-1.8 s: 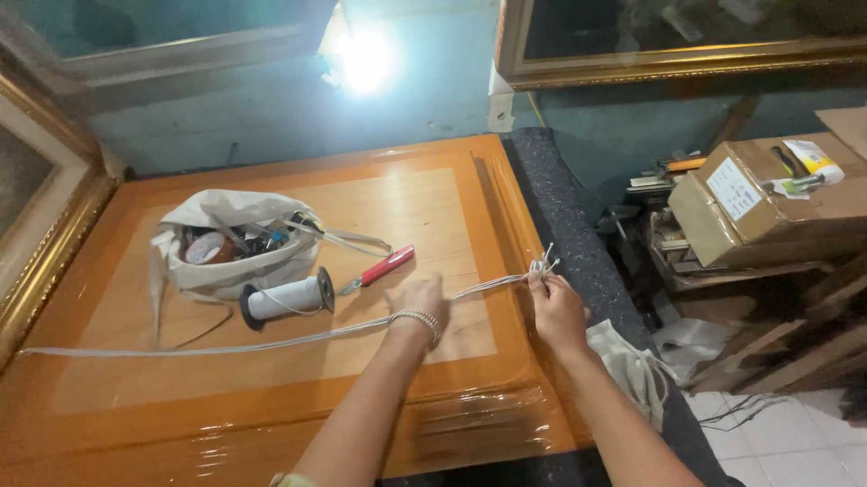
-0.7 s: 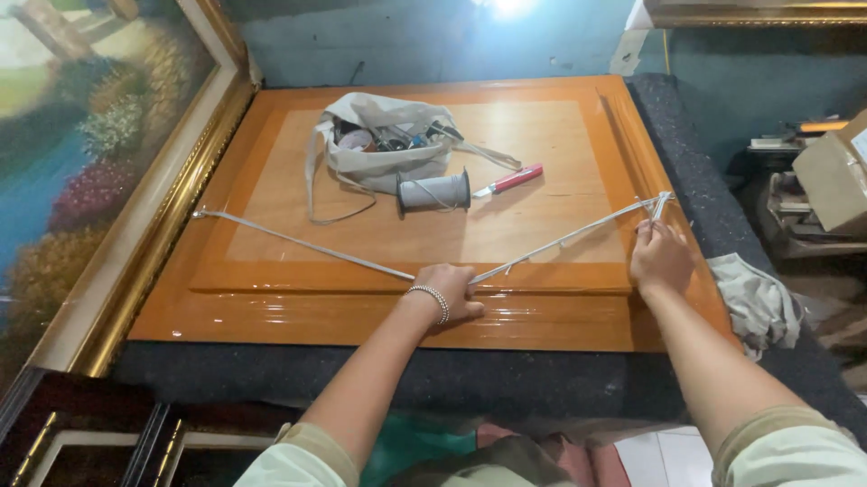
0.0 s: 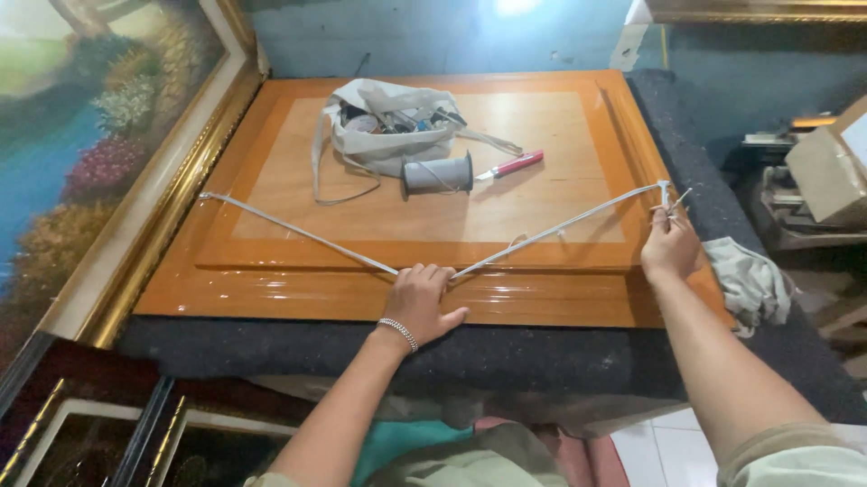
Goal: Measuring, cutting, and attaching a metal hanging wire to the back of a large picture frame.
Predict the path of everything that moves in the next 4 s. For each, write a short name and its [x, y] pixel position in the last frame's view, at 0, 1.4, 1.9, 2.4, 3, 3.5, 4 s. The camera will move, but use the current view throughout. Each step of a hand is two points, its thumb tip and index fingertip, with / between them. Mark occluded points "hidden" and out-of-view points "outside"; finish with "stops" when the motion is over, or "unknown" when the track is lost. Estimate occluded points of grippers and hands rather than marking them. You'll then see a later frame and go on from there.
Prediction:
white hanging cord: [396, 272] [453, 221] [423, 260] [419, 284] [444, 235] [449, 184] [448, 186]
left hand: [464, 315]/[454, 280] [573, 218]/[571, 225] [478, 338]/[480, 255] [484, 325]/[486, 289] [553, 249]/[544, 230] [599, 180]/[593, 185] [609, 182]/[595, 189]
right hand: [662, 212]/[654, 216] [710, 144]/[692, 146] [627, 222]/[614, 231] [641, 221]/[623, 229] [675, 195]/[665, 191] [632, 148]/[627, 158] [611, 215]/[598, 204]

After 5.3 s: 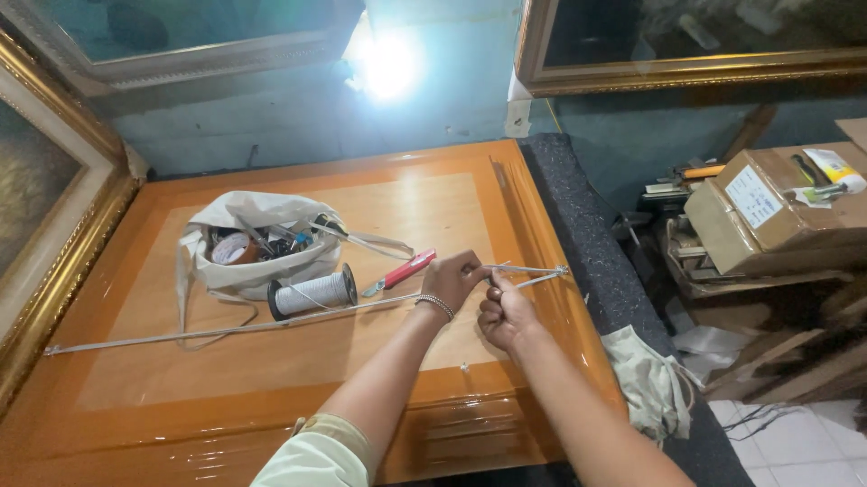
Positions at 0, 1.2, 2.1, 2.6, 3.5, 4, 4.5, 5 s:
white hanging cord: [318, 317] [371, 308] [316, 320] [312, 323] [307, 332] [311, 330] [316, 321] [315, 319]
left hand: [488, 271]/[478, 272] [535, 261]/[521, 272] [464, 301]/[471, 298] [457, 307]/[459, 291] [467, 313]/[466, 306] [478, 299]/[474, 293] [484, 288]/[480, 275] [480, 287]/[481, 281]
right hand: [491, 272]/[494, 283] [675, 250]/[664, 254] [481, 285]/[487, 298] [499, 291]/[489, 292] [481, 321]/[474, 316] [495, 304]/[473, 285] [492, 294]/[479, 270] [517, 271]/[522, 262]

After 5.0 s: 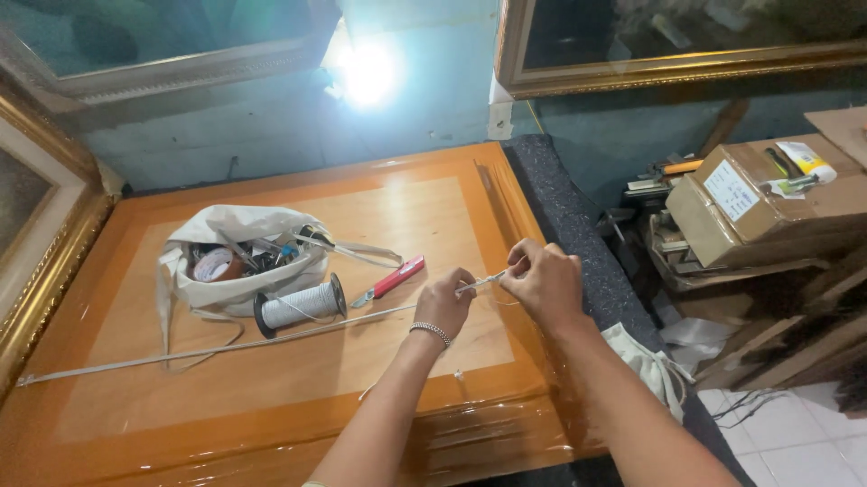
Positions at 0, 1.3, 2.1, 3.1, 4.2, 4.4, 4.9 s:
left hand: [471, 293]/[472, 286] [495, 301]/[493, 295] [503, 303]/[512, 283] [468, 239]/[481, 250] [490, 300]/[462, 289] [494, 285]/[483, 282] [495, 287]/[490, 285]
right hand: [508, 275]/[512, 267] [520, 321]/[501, 298] [513, 301]/[512, 295] [491, 269]/[486, 268] [485, 287]/[488, 292] [493, 285]/[487, 291] [505, 295]/[490, 257]

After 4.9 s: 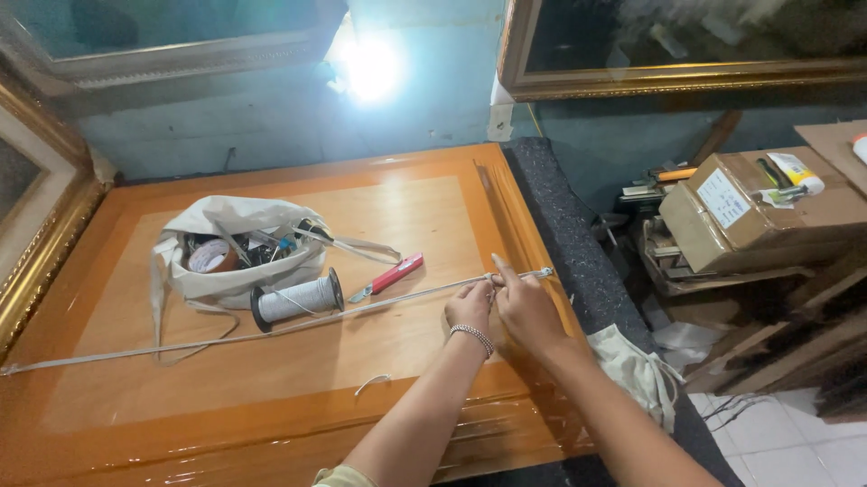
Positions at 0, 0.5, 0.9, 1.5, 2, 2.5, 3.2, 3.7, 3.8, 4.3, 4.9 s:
right hand: [505, 291]/[491, 253] [500, 286]/[515, 266] [493, 286]/[508, 267] [497, 292]/[508, 278] [497, 287]/[512, 287] [504, 293]/[502, 285] [499, 302]/[501, 294] [499, 310]/[498, 303] [500, 313]/[498, 304] [520, 298]/[511, 291] [498, 295]/[516, 292]

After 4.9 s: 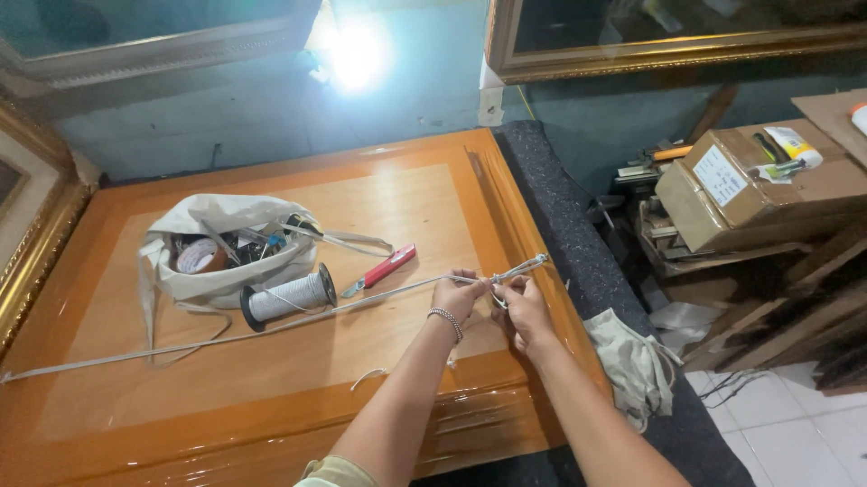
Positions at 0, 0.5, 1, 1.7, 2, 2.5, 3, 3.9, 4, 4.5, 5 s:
white hanging cord: [291, 323] [292, 318] [290, 320] [287, 323] [288, 324] [290, 322] [290, 323] [303, 311] [280, 317] [226, 325] [259, 323]
black-handled scissors: hidden hidden hidden hidden hidden hidden hidden hidden hidden [199, 243] [388, 229]
left hand: [492, 283]/[477, 276] [488, 280]/[478, 283] [495, 277]/[477, 279] [487, 275]/[479, 274] [483, 272]/[475, 270] [479, 269]/[474, 270] [495, 285]/[492, 290] [262, 296]/[273, 300] [220, 309]/[234, 314] [166, 339]/[189, 343] [347, 305]/[353, 314]
right hand: [490, 286]/[508, 282] [500, 284]/[500, 276] [498, 284]/[507, 290] [504, 284]/[503, 301] [524, 256]/[520, 286] [517, 273]/[526, 290] [465, 306]/[483, 317] [312, 267]/[321, 281] [271, 258]/[277, 266] [194, 267]/[224, 256] [380, 236]/[404, 246]

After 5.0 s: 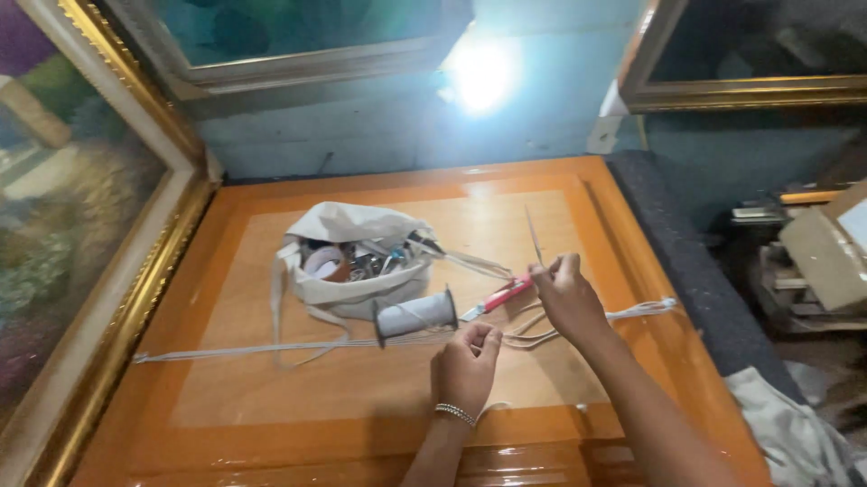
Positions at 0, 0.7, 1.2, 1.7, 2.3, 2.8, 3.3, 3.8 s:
white hanging cord: [406, 340] [431, 344] [439, 340] [460, 341] [447, 341] [441, 341] [435, 339] [444, 340]
black-handled scissors: [539, 257] [667, 365] [635, 357] [628, 331] [625, 323] [617, 322] [624, 317] [613, 327]
left hand: [497, 332]/[498, 341] [619, 315]/[613, 312] [593, 301]/[583, 305] [606, 310]/[607, 329] [597, 305]/[593, 315] [588, 306]/[588, 317] [586, 306]/[586, 312] [578, 308]/[579, 317]
right hand: [534, 265]/[551, 276] [663, 381]/[644, 380] [646, 368]/[613, 366] [634, 333]/[614, 343] [630, 325]/[609, 336] [621, 324]/[606, 337] [629, 316]/[608, 334] [614, 329]/[595, 337]

